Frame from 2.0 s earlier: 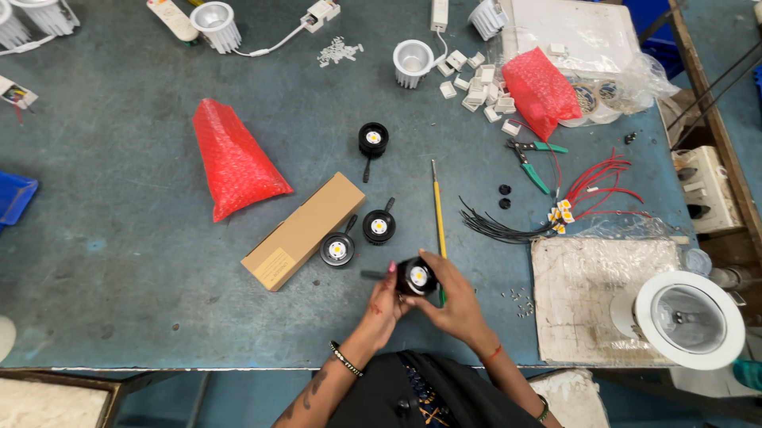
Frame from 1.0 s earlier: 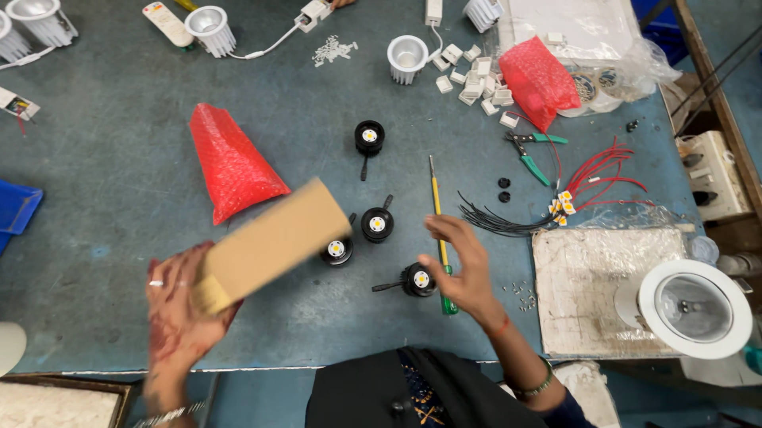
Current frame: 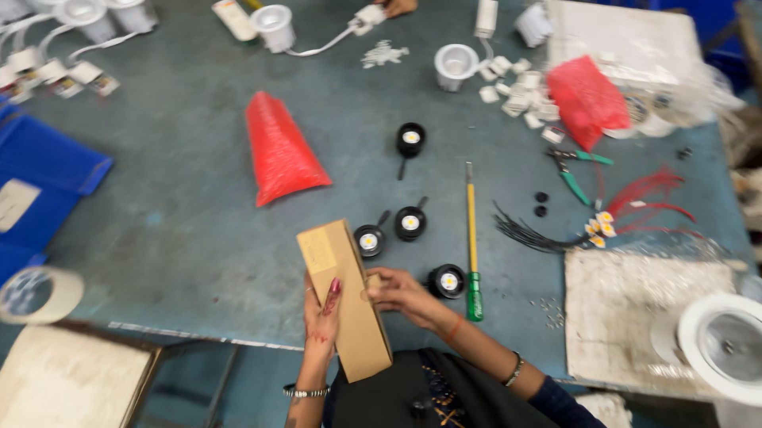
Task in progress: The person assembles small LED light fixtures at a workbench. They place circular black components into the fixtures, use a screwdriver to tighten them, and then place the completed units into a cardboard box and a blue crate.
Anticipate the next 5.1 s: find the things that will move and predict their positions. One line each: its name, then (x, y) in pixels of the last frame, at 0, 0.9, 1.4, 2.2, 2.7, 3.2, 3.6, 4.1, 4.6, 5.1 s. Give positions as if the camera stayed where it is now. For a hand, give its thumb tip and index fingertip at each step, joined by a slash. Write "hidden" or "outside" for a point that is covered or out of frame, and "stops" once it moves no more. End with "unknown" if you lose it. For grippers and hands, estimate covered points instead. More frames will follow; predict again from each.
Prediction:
brown cardboard box: (345, 300) (331, 305) (356, 333) (383, 306) (403, 348) (405, 354) (358, 314) (262, 262) (262, 264) (256, 255)
round reflector lens: hidden hidden hidden hidden hidden hidden (356, 375) (315, 338) (278, 304) (256, 296)
round reflector lens: hidden hidden hidden hidden hidden hidden (354, 331) (310, 303) (269, 277) (259, 276)
round reflector lens: hidden hidden hidden hidden hidden hidden (351, 290) (301, 270) (253, 250) (238, 256)
round reflector lens: hidden hidden hidden hidden hidden hidden (348, 252) (290, 238) (234, 225) (213, 237)
left hand: (337, 283)/(318, 265) (347, 329)/(305, 297) (340, 369)/(338, 293) (376, 314)/(367, 292) (401, 353)/(387, 317) (405, 363)/(388, 323) (316, 305)/(326, 291) (245, 270)/(267, 261) (223, 272)/(250, 258) (209, 283)/(204, 270)
right hand: (371, 291)/(359, 278) (353, 298)/(348, 267) (383, 353)/(343, 285) (395, 320)/(402, 278) (421, 360)/(419, 304) (428, 379)/(423, 327) (398, 316)/(379, 290) (244, 328)/(236, 297) (276, 270)/(274, 249) (250, 323)/(248, 286)

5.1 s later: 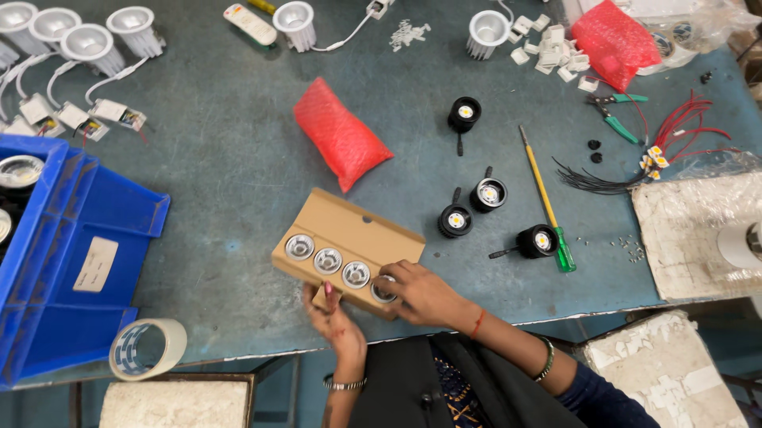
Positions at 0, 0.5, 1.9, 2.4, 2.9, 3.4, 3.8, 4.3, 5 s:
black LED fixture housing: (537, 241) (537, 241) (543, 241) (544, 246) (543, 248) (541, 263) (526, 261) (534, 273) (497, 248)
round reflector lens: (383, 289) (376, 302) (569, 262) (546, 250) (543, 250) (542, 266) hidden hidden (496, 240)
left hand: (325, 289)/(307, 280) (363, 284)/(356, 262) (549, 257)/(546, 218) (539, 261)/(540, 223) (539, 263)/(538, 225) (548, 282)/(536, 236) (536, 265)/(524, 242) (546, 282)/(532, 252) (533, 263)/(501, 238)
right hand: (386, 316)/(373, 282) (385, 314)/(373, 289) (576, 263)/(585, 234) (556, 256)/(552, 224) (544, 247)/(564, 225) (538, 272)/(544, 243) (528, 250)/(530, 241) (538, 261)/(538, 247) (555, 204)/(531, 213)

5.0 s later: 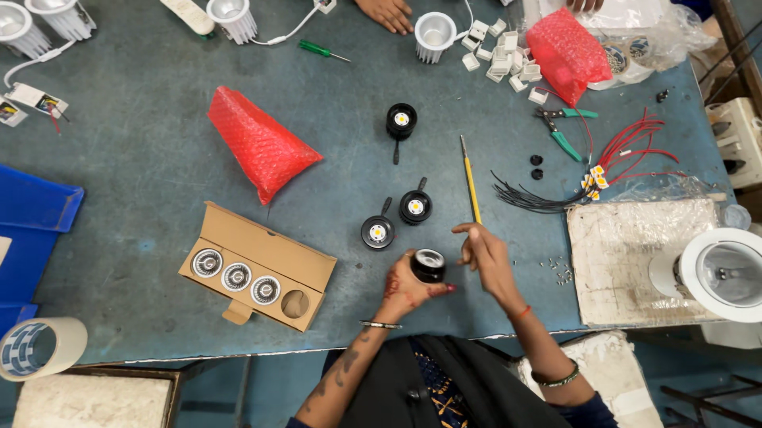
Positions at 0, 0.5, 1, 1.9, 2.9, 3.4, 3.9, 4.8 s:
black LED fixture housing: (427, 266) (420, 263) (430, 268) (454, 255) stops
black LED fixture housing: (377, 232) (377, 232) (377, 232) (377, 232) (377, 232) (390, 234) (390, 239) (399, 274)
round reflector lens: (429, 258) (419, 250) (435, 263) (458, 250) stops
round reflector lens: (265, 290) (265, 290) (265, 290) (252, 297) (379, 234) (390, 231) (391, 238) (386, 245)
left hand: (450, 289)/(426, 259) (443, 284)/(418, 250) (434, 288)/(416, 246) (226, 307)/(204, 301) (387, 280)/(347, 239) (398, 246)/(379, 215) (393, 247)/(379, 218) (415, 285)/(401, 246)
right hand: (473, 233)/(453, 239) (446, 256)/(432, 253) (440, 262)/(431, 249) (252, 317)/(232, 298) (374, 249)/(365, 222) (395, 249)/(376, 222) (380, 252)/(394, 227) (393, 272)/(393, 259)

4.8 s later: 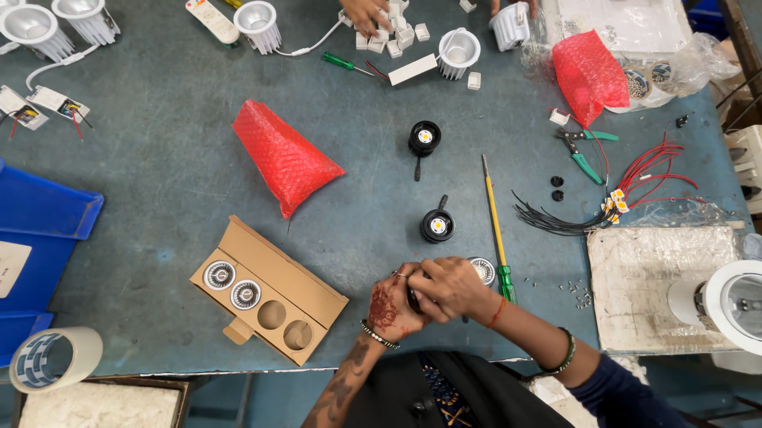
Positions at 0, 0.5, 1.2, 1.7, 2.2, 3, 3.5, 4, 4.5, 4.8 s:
black LED fixture housing: (419, 295) (405, 281) (428, 343) (406, 322) (354, 229) (350, 234) stops
round reflector lens: (406, 265) (404, 270) hidden hidden (350, 229) stops
round reflector lens: (245, 294) (245, 294) (245, 294) (245, 294) (245, 294) hidden hidden (453, 218) (434, 219) (435, 218)
left hand: (435, 306)/(422, 267) (421, 296)/(420, 278) (442, 376)/(439, 327) (427, 340)/(411, 296) (203, 326)/(194, 312) (304, 266)/(288, 257) unknown
right hand: (416, 294)/(416, 281) (446, 222)/(422, 244) (427, 354)/(431, 329) (404, 324)/(403, 308) (332, 245)/(349, 221) (290, 293)/(276, 277) (323, 260)/(310, 250) (452, 234)/(452, 200) (442, 230)/(427, 209) (435, 233)/(432, 205)

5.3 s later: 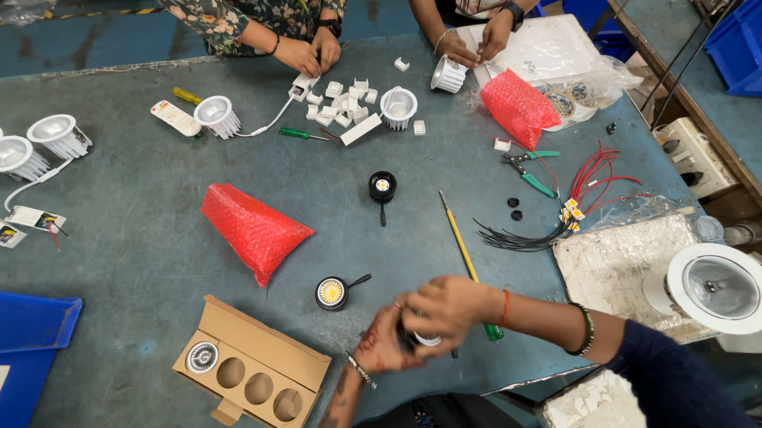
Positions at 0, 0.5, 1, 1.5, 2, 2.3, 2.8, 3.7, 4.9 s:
black LED fixture housing: (459, 312) (459, 312) (459, 312) (410, 303) (424, 293) stops
black LED fixture housing: (417, 333) (414, 306) (401, 297) (379, 311) (388, 297) stops
black LED fixture housing: (382, 187) (382, 187) (382, 187) (382, 187) (382, 187) (382, 187) (382, 187) (381, 191) (385, 225)
round reflector lens: (461, 310) (460, 310) (460, 311) (410, 301) (425, 291) stops
round reflector lens: (426, 335) (418, 300) (405, 294) (380, 309) (389, 295) stops
round reflector lens: (201, 357) (201, 357) (201, 357) (201, 357) (201, 357) (189, 360) (189, 355) (390, 182) (394, 220)
left hand: (430, 353)/(422, 305) (436, 325)/(415, 291) (421, 314)/(394, 279) (390, 330)/(370, 292) (233, 393)/(204, 396) (230, 375)/(182, 385) (220, 376)/(176, 380) (213, 387)/(156, 405) (341, 305)/(297, 280)
right hand: (418, 347)/(419, 315) (408, 306)/(405, 285) (457, 345)/(434, 288) (410, 332)/(394, 292) (269, 367)/(252, 355) (203, 372)/(176, 357) (199, 364)/(172, 354) (386, 190)/(380, 171) (386, 248)/(370, 210)

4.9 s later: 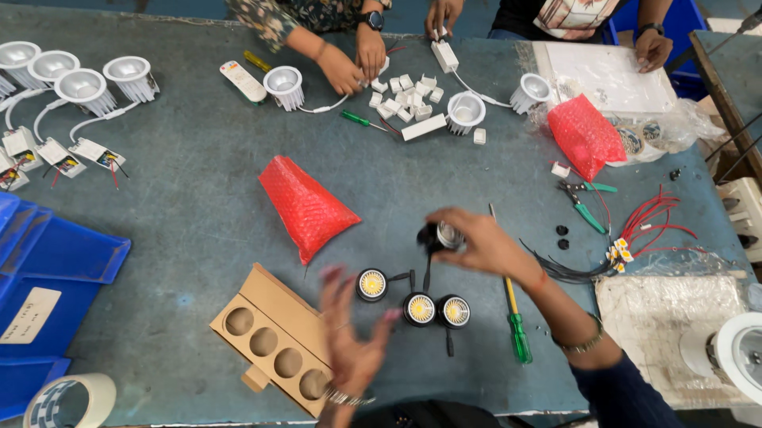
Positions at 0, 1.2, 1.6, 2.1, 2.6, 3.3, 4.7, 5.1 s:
black LED fixture housing: (452, 311) (452, 311) (452, 311) (452, 311) (452, 311) (452, 311) hidden (279, 247)
black LED fixture housing: (436, 237) (450, 335) (453, 338) (464, 344) (478, 360) (484, 377) outside outside
round reflector lens: (456, 310) (456, 310) (456, 310) (456, 310) (456, 310) (456, 310) hidden (270, 232)
round reflector lens: (450, 234) (501, 327) (496, 336) (478, 344) (488, 358) (493, 375) outside outside
left hand: (387, 311)/(350, 279) (479, 343)/(458, 305) (480, 350)/(461, 307) (482, 357)/(467, 310) (496, 388)/(482, 332) (505, 418)/(483, 357) outside outside
right hand: (438, 261)/(430, 221) (517, 356)/(502, 303) (511, 361)/(497, 312) (492, 378)/(470, 331) (479, 390)/(490, 338) (489, 384)/(484, 357) (382, 303)/(379, 267) (217, 292)/(199, 243)

